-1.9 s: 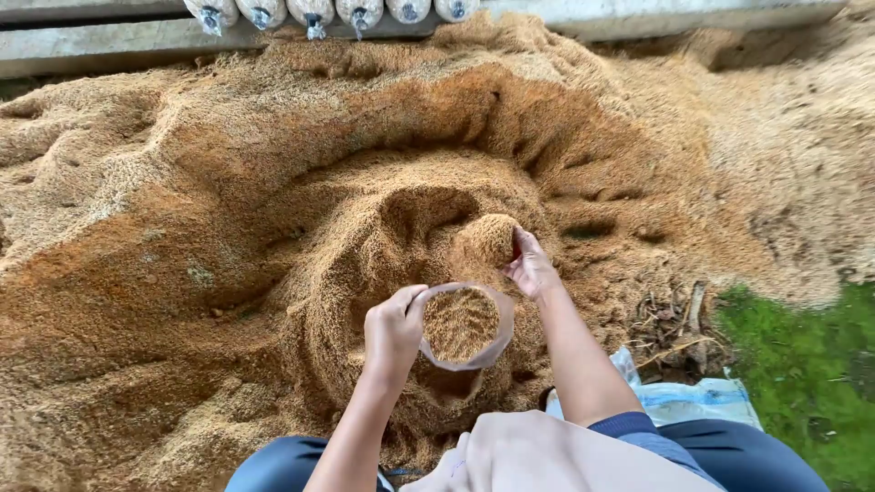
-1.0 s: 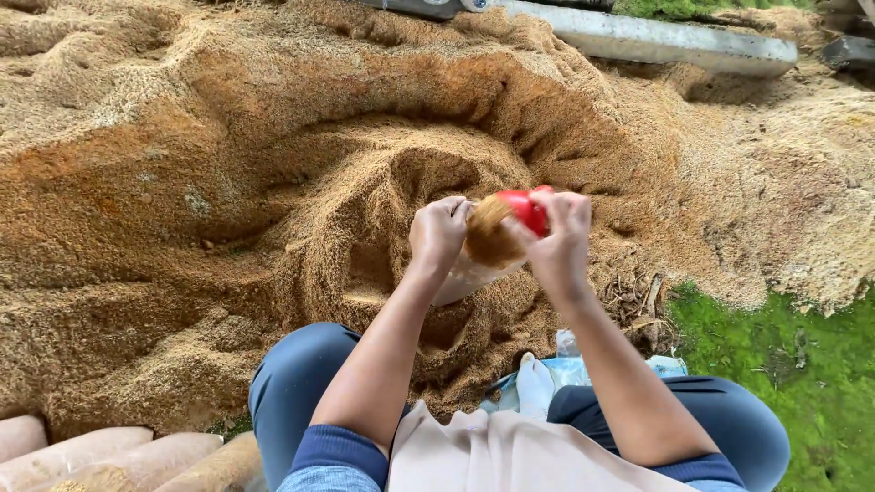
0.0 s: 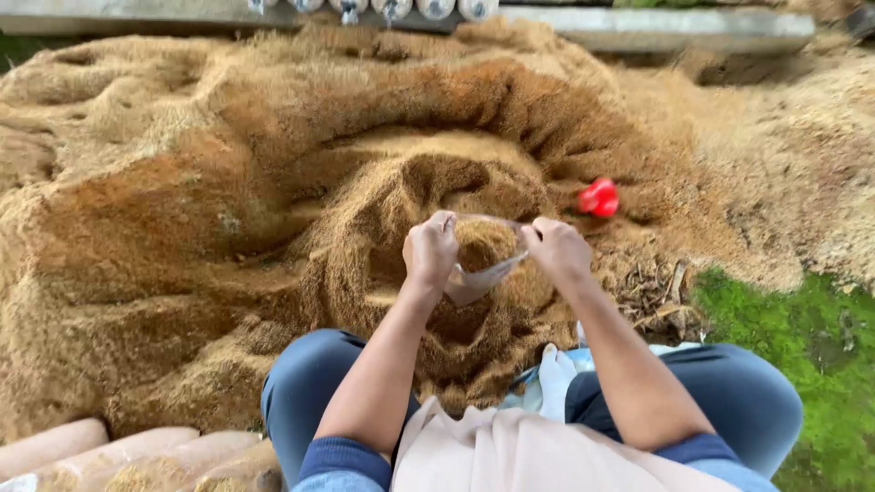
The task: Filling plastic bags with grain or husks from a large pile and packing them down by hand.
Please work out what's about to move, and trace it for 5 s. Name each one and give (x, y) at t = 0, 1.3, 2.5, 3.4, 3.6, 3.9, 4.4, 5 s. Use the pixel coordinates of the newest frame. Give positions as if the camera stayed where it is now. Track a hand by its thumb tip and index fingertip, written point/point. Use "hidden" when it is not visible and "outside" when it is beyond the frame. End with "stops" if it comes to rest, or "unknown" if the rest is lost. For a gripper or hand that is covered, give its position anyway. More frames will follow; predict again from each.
clear plastic bag of husks: (483, 254) (484, 255) (478, 253) (486, 256) (487, 246) (478, 255) (468, 267) (470, 266)
left hand: (452, 219)/(459, 218) (456, 230)/(459, 230) (452, 225)/(458, 225) (459, 230)/(450, 236) (451, 230)/(443, 238) (445, 260)/(433, 261) (451, 237)/(448, 244) (455, 236)/(452, 240)
right hand: (524, 232)/(535, 245) (459, 239)/(451, 235) (469, 264)/(468, 275) (507, 263)/(519, 280) (520, 231)/(527, 249) (502, 223)/(507, 230) (473, 232)/(464, 228) (467, 243)/(461, 234)

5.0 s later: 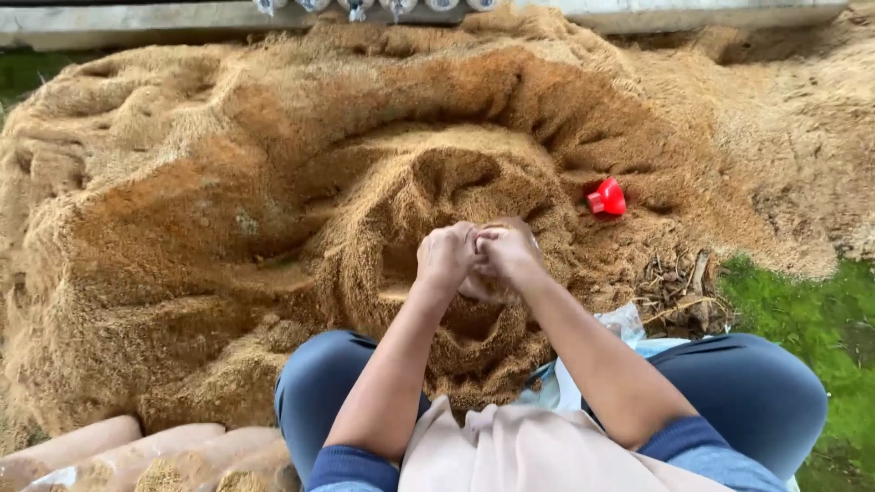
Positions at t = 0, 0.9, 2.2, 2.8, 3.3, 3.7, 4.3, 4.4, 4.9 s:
clear plastic bag of husks: (489, 267) (496, 275) (500, 262) (508, 262) (496, 278) (505, 269) (504, 251) (501, 249) (503, 265)
right hand: (486, 243)/(480, 234) (481, 248)/(474, 239) (516, 220)/(527, 215) (468, 261)/(464, 254) (486, 246)/(481, 241) (531, 225)/(521, 216) (546, 239)/(549, 253) (536, 220)/(546, 233) (524, 224)/(526, 230)

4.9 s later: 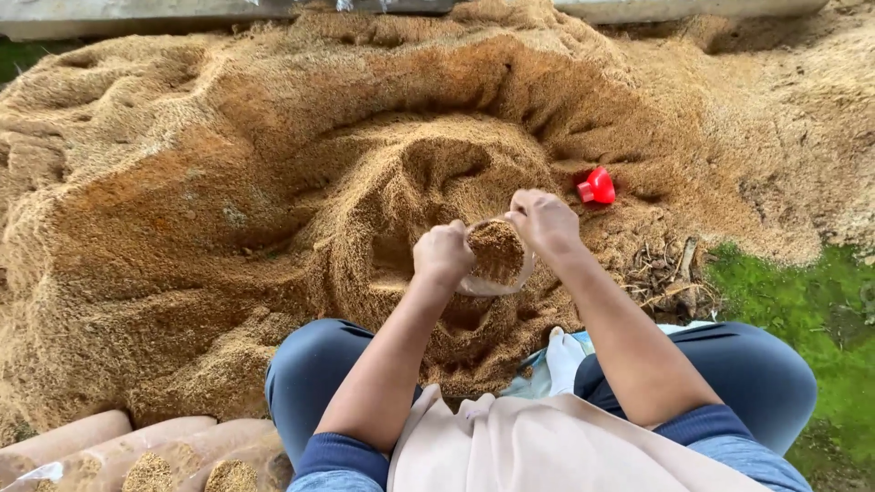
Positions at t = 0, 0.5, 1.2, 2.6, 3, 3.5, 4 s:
clear plastic bag of husks: (495, 256) (484, 266) (480, 268) (476, 274) (484, 258) (493, 245) (495, 261)
left hand: (460, 241)/(458, 244) (457, 237)/(454, 244) (456, 235)/(461, 240) (459, 231)/(464, 233) (458, 225)/(465, 225) (459, 242)/(461, 248) (467, 233)/(459, 243)
right hand: (514, 214)/(517, 220) (464, 241)/(457, 236) (482, 224)/(474, 224) (469, 231)/(465, 228) (546, 190)/(548, 189) (521, 212)/(532, 224) (509, 221)/(512, 216)

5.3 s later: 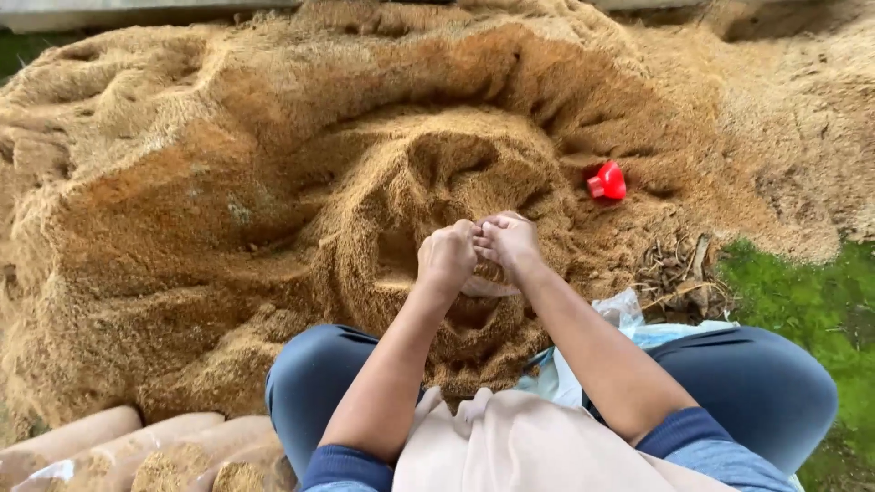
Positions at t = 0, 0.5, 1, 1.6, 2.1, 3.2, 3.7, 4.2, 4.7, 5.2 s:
clear plastic bag of husks: (489, 268) (500, 255) (497, 267) (500, 263) (501, 252) (506, 269) (502, 265) (496, 266) (493, 273) (479, 280)
left hand: (470, 233)/(468, 241) (473, 225)/(472, 234) (477, 232)/(473, 241) (467, 227)/(468, 234) (466, 230)/(473, 236) (480, 240)/(472, 246) (474, 236)/(470, 244) (459, 231)/(459, 242) (452, 251)/(449, 239) (426, 265)/(429, 255)
right hand: (491, 222)/(486, 218) (480, 252)/(476, 242) (483, 234)/(477, 227) (530, 202)/(522, 198) (541, 240)/(545, 250) (483, 243)/(479, 234) (482, 235)/(481, 228) (564, 179)/(559, 177) (668, 190)/(637, 206) (613, 163)/(619, 177)

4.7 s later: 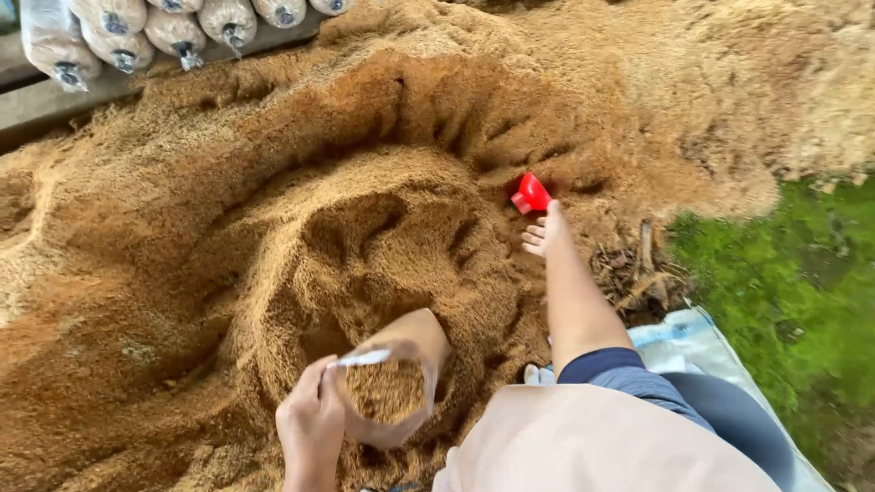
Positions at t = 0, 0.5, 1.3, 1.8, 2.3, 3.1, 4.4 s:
clear plastic bag of husks: (391, 380) (384, 382) (373, 377) (375, 372) (382, 378) (390, 391) (393, 378)
red plastic funnel scoop: (530, 194) (498, 196) (394, 201) (444, 199) (449, 269) (459, 275) (447, 274)
left hand: (335, 374)/(329, 358) (317, 392)/(318, 376) (319, 386)/(320, 367) (323, 381)/(324, 362) (334, 372)/(331, 351) (332, 369)/(341, 358) (343, 359)/(341, 345)
right hand: (559, 200)/(538, 219) (501, 182)/(513, 192) (407, 210)/(392, 186) (446, 210)/(443, 195) (449, 273)/(445, 261) (459, 281)/(471, 261) (450, 276)/(459, 272)

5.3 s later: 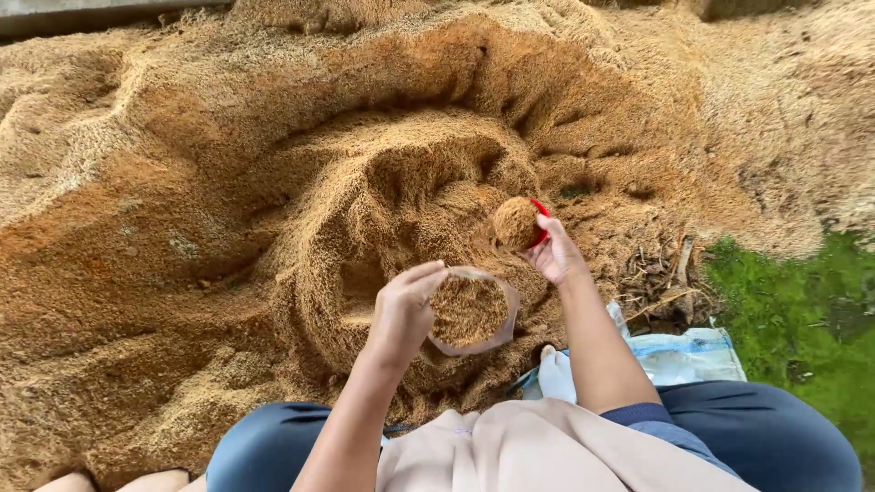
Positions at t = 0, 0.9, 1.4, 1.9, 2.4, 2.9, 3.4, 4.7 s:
clear plastic bag of husks: (469, 310) (478, 285) (476, 289) (476, 289) (483, 283) (471, 292) stops
red plastic funnel scoop: (529, 223) (508, 268) (519, 257) (520, 248) stops
left hand: (413, 294)/(447, 277) (457, 242)/(479, 225) (451, 257)/(482, 233) (431, 261)/(464, 241) (456, 276)/(444, 235) (438, 283)/(434, 260) (442, 284)/(438, 260) (435, 282)/(432, 257)
right hand: (538, 215)/(540, 221) (493, 276)/(526, 248) (528, 238)/(558, 225) (565, 218)/(580, 201) (512, 243)/(517, 251) (468, 265)/(462, 262) (458, 279)/(453, 279) (454, 292)/(458, 263)

